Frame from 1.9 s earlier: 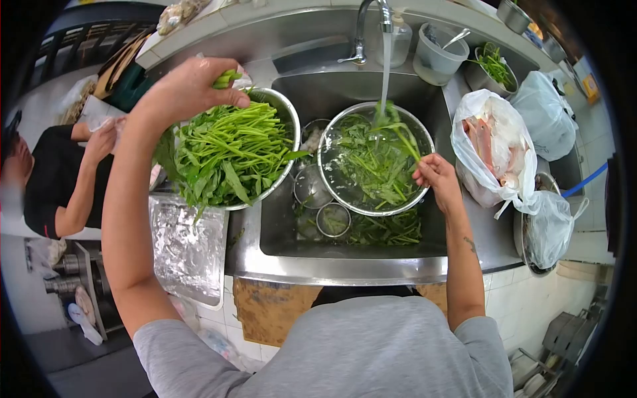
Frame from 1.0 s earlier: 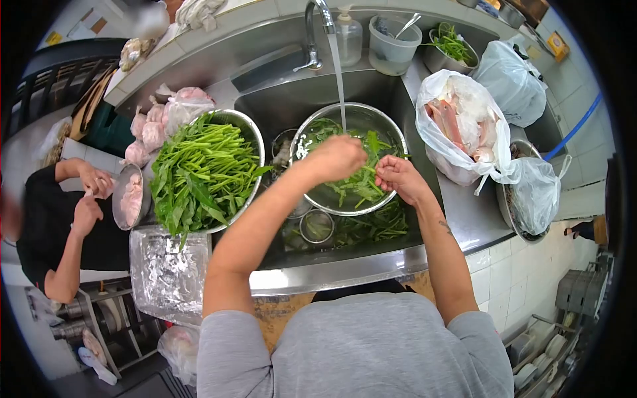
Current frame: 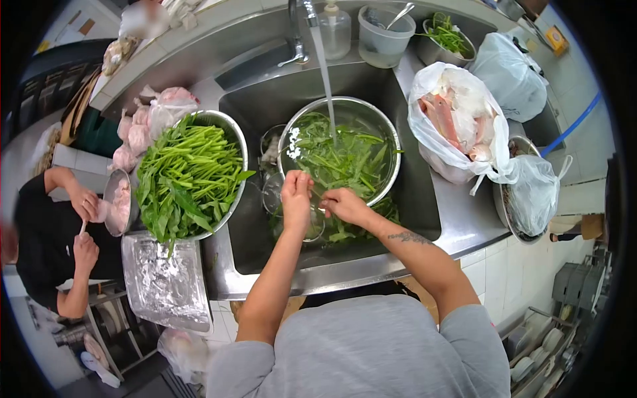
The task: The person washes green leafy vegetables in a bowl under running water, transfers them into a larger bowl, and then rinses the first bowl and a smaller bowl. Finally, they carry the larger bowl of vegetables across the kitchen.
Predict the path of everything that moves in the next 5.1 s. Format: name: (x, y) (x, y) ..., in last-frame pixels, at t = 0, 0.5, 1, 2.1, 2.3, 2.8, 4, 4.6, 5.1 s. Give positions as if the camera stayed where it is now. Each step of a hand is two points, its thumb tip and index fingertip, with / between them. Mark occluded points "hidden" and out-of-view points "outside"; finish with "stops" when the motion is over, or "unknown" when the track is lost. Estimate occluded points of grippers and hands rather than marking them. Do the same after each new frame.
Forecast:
handful of leafy green stalks: (315, 196) (272, 224) (309, 203) (345, 181) (334, 168) (334, 166) (302, 176) (291, 212) (286, 239)
left hand: (304, 173)/(308, 177) (307, 216)/(302, 211) (311, 205)/(306, 201) (335, 182)/(337, 178) (323, 172)/(321, 169) (326, 164)/(328, 158) (298, 176)/(305, 171) (300, 216)/(302, 211) (307, 240)/(298, 238)
right hand: (328, 204)/(325, 204) (345, 189)/(347, 183) (372, 166)/(375, 156) (360, 186)/(359, 172) (362, 170)/(359, 167) (359, 161)/(358, 164) (323, 192)/(318, 172) (335, 190)/(332, 174) (320, 180)/(319, 163)

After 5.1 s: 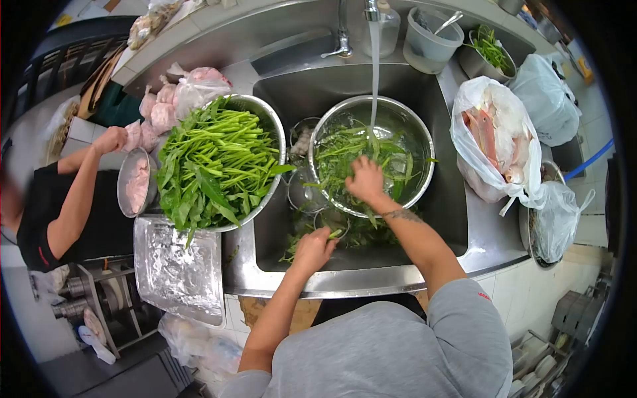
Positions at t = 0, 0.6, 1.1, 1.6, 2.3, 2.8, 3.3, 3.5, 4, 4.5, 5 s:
handful of leafy green stalks: (314, 239) (313, 243) (341, 192) (351, 125) (380, 103) (376, 116) (376, 135) (364, 147) (172, 90) hidden hidden
left hand: (336, 242)/(327, 239) (330, 241)/(329, 230) (348, 191)/(345, 184) (357, 131)/(355, 126) (383, 104)/(383, 102) (382, 86)/(387, 91) (352, 95)/(360, 97) (351, 113)/(358, 115) (226, 95)/(197, 68) (203, 141)/(186, 119) (362, 172)/(353, 168)
right hand: (353, 180)/(352, 163) (366, 131)/(366, 130) (367, 99)/(365, 98) (364, 105)/(357, 100) (386, 96)/(385, 97) (418, 146)/(418, 135) (397, 150)/(388, 147) (393, 155)/(385, 153) (378, 186)/(380, 169) (368, 188)/(373, 167) (395, 183)/(389, 172)

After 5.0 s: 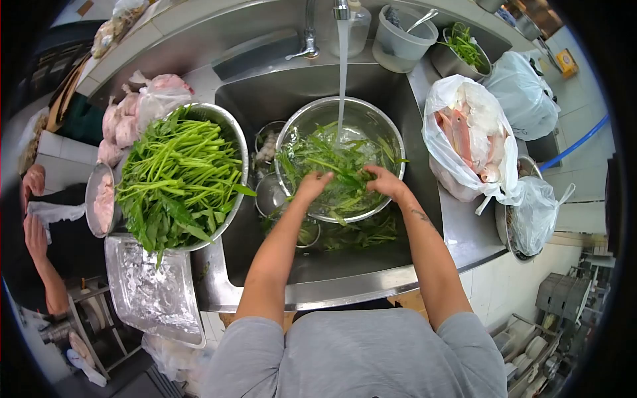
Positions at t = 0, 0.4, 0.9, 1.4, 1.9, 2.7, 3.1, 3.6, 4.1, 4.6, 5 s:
small white cloth: hidden hidden hidden hidden (272, 153) (272, 153) (272, 153) (272, 153) (272, 153) (265, 147) (277, 52)
handful of leafy green stalks: (343, 174) (352, 164) (344, 152) (345, 180) (355, 150) (366, 130) (360, 128) (355, 157) hidden hidden hidden
left hand: (331, 177)/(321, 173) (330, 155)/(329, 153) (348, 135)/(349, 146) (369, 170)/(349, 179) (344, 134)/(345, 133) (375, 94)/(378, 99) (382, 107)/(374, 105) (348, 164)/(352, 147) (204, 155)/(216, 131) (262, 152)/(255, 146) (243, 43)/(240, 45)
right hand: (366, 187)/(359, 176) (376, 174)/(374, 175) (365, 181)/(365, 182) (370, 169)/(370, 151) (375, 161)/(377, 158) (358, 205)/(355, 192) (361, 192)/(365, 187) (362, 190)/(362, 174) (360, 196)/(360, 178) (363, 196)/(363, 179) (362, 190)/(361, 178)

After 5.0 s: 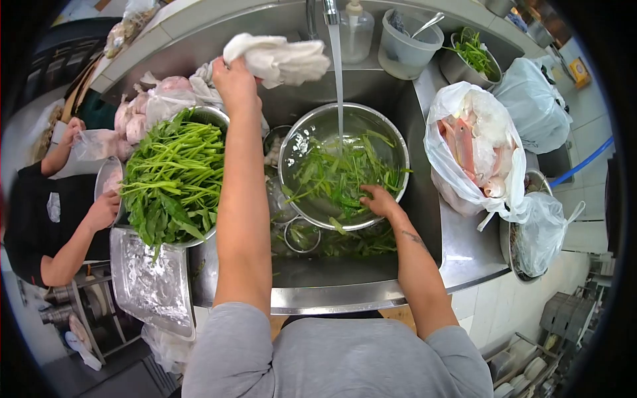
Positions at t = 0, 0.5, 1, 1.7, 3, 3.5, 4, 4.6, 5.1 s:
small white cloth: (277, 58) (236, 49) (309, 152) (296, 164) (352, 200) (351, 198) (365, 226) (455, 253) (524, 274)
crumpled off-white rag: (206, 82) (206, 82) (235, 89) (198, 9) (208, 5) stops
left hand: (238, 51)/(237, 52) (218, 25)/(226, 27) (226, 70)/(214, 57) outside (336, 189)/(364, 194) (363, 215)/(362, 208) (351, 218)/(365, 214) (383, 236)/(374, 231) (376, 251)/(374, 232)
right hand: (362, 199)/(363, 186) (347, 167)/(343, 157) (315, 142)/(314, 136) (303, 151)/(305, 146) (354, 191)/(342, 152) (340, 177)/(334, 177) (370, 188)/(366, 190) (380, 201)/(378, 202) (543, 228)/(551, 217)

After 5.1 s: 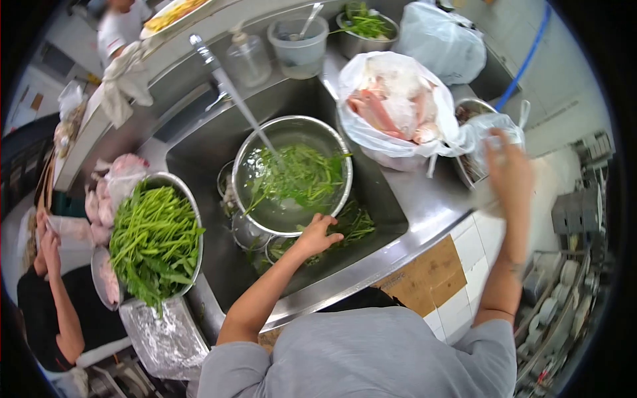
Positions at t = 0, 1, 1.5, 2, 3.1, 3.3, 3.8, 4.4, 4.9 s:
small white cloth: (487, 196) (514, 154) (514, 154) (514, 154) (514, 154) (520, 157) (110, 142) (114, 121) (114, 121)
handful of leafy green stalks: hidden (266, 171) (268, 138) (269, 138) (281, 183) (286, 206) (256, 236) (254, 236) (280, 227)
left hand: (342, 237)/(335, 222) (245, 166)/(246, 164) (266, 122)/(267, 128) (265, 133)/(269, 136) (281, 170)/(277, 167) (281, 205)/(275, 198) (261, 232)/(257, 223) (256, 237)/(253, 231) (282, 228)/(278, 226)
right hand: (482, 144)/(487, 130) (270, 176)/(266, 164) (262, 113)/(264, 116) (270, 113)/(269, 112) (459, 135)/(465, 124) (529, 148)/(538, 148) (113, 43)/(117, 47) (137, 96)/(142, 90) (245, 124)/(246, 132)

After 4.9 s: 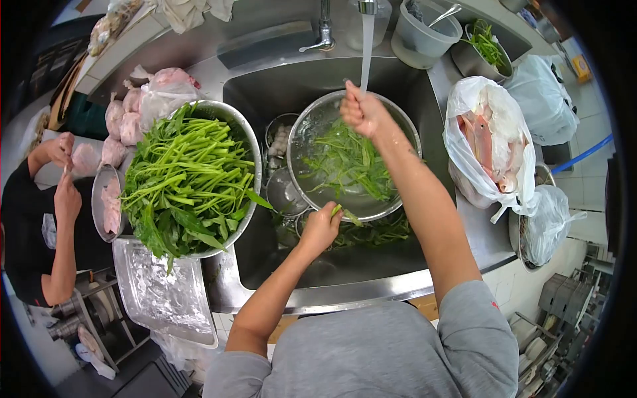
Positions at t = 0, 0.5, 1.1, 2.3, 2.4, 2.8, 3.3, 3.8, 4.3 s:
handful of leafy green stalks: (339, 212) (327, 215) (355, 115) (366, 107) (364, 108) (327, 128) (353, 152) (343, 154) (301, 191)
left hand: (343, 215)/(338, 209) (333, 214)/(328, 212) (364, 96)/(352, 101) (371, 90)/(365, 84) (371, 95)/(367, 89) (339, 130)/(328, 133) (358, 154)/(359, 146) (352, 158)/(352, 155) (307, 188)/(309, 190)
right hand: (347, 86)/(344, 96) (349, 170)/(345, 164) (372, 119)/(369, 118) (378, 116)/(356, 124) (342, 176)/(340, 170) (357, 181)/(356, 177) (374, 142)/(362, 124) (366, 146)/(354, 129) (380, 192)/(381, 192)

